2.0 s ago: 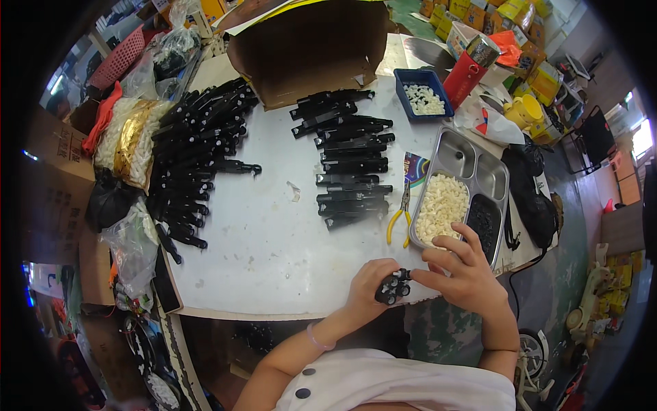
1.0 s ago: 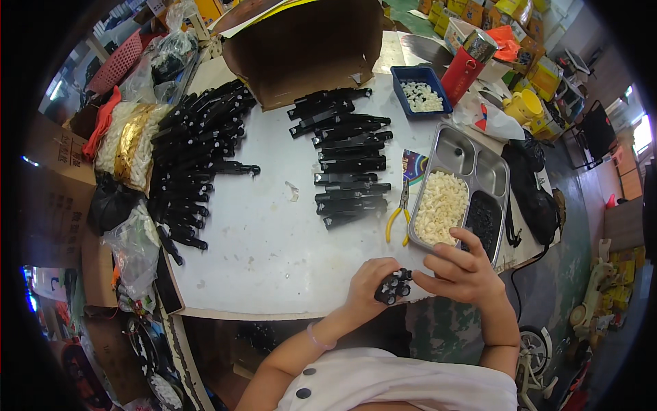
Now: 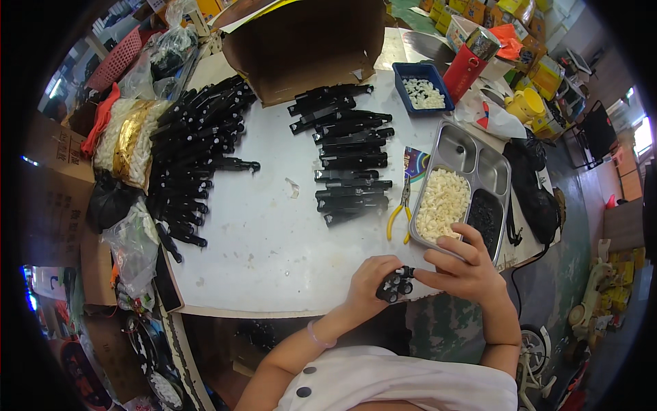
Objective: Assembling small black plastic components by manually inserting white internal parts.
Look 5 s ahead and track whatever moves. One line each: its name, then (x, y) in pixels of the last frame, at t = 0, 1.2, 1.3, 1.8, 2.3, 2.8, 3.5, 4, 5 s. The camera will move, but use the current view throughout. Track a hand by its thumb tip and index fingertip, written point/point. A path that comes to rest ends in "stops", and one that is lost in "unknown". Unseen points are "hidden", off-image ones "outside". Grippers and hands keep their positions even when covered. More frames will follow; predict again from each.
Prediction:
right hand: (435, 265)/(422, 278) (436, 266)/(419, 278) (433, 268)/(421, 275) (442, 266)/(425, 274) (473, 237)/(477, 232) (469, 233)/(473, 228) (449, 254)/(456, 246) (413, 290)/(404, 276) (480, 234)/(484, 228)

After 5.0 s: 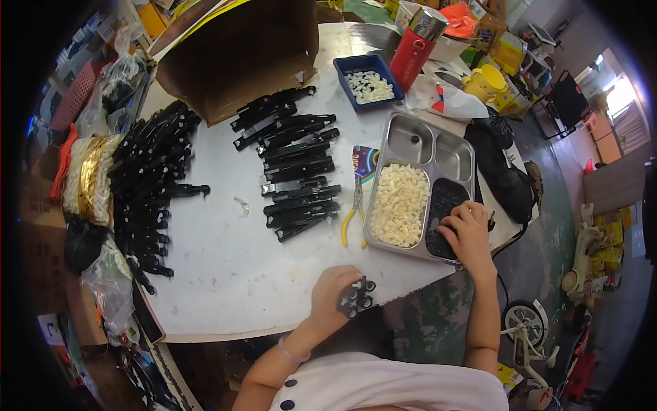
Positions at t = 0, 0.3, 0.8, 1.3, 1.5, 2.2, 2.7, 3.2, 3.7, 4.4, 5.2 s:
bundle of black plastic components: (355, 297) (354, 297) (361, 296) (361, 291) (362, 292) (361, 291) (362, 292) (356, 295) (354, 296) (362, 292) (367, 288)
right hand: (447, 226)/(451, 219) (433, 228)/(438, 223) (426, 246)/(432, 239) (388, 298)/(378, 288) (387, 306)/(374, 298) (398, 287)/(378, 299) (401, 286)/(384, 300) (445, 229)/(449, 225) (440, 223)/(444, 219) (431, 233)/(435, 227) (384, 309)/(371, 309)

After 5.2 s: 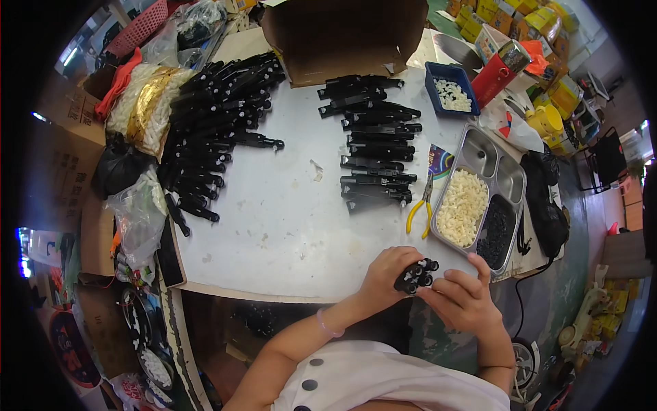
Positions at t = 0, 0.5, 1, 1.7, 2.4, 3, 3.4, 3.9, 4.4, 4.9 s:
right hand: (431, 298)/(423, 293) (431, 295)/(421, 294) (490, 220)/(493, 212) (450, 258)/(453, 250) (441, 281)/(444, 270) (465, 227)/(470, 221) (463, 226)/(469, 225) (439, 294)/(442, 284) (428, 294)/(436, 282) (429, 296)/(433, 296)

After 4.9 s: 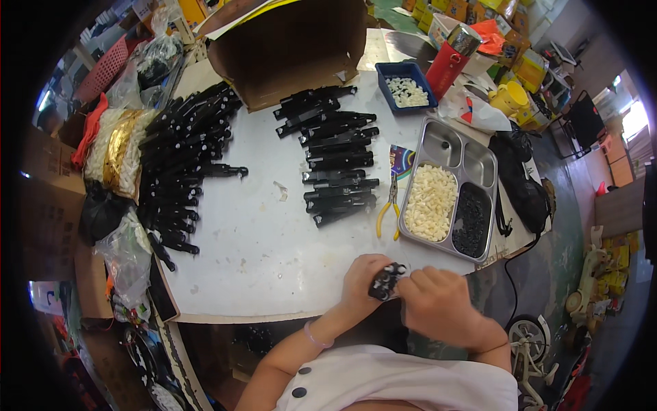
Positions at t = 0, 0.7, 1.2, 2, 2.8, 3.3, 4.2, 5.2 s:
right hand: (409, 296)/(412, 297) (444, 217)/(440, 210) (409, 279)/(412, 269) (412, 280)/(399, 268) (437, 182)/(443, 171) (437, 200)/(441, 194) (405, 296)/(392, 292) (404, 306)/(404, 295)

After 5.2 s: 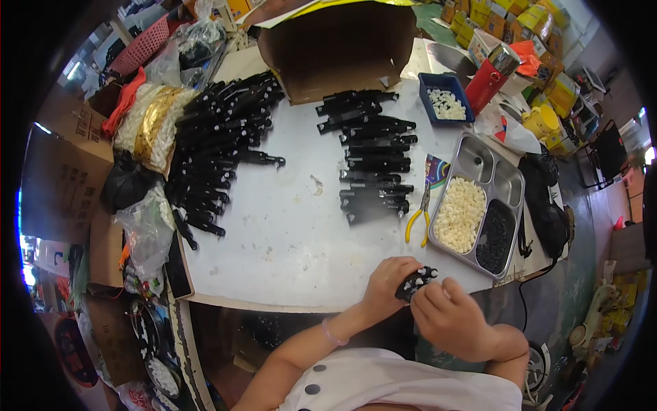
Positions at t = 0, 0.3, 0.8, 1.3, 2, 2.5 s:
bundle of black plastic components: (415, 284) (414, 278) (386, 141) hidden hidden hidden
bundle of black plastic components: (258, 157) (258, 157) (258, 157) (254, 157) (240, 129) (244, 132)
left hand: (419, 290)/(419, 264) (417, 288)/(419, 265) (412, 170)/(417, 117) (266, 164)/(270, 153) (244, 136)/(250, 116) (236, 153)/(225, 123)
right hand: (425, 311)/(426, 300) (422, 309)/(422, 303) (388, 298)/(399, 300) (349, 301)/(359, 299) (322, 282)/(328, 285) (316, 282)/(325, 282)

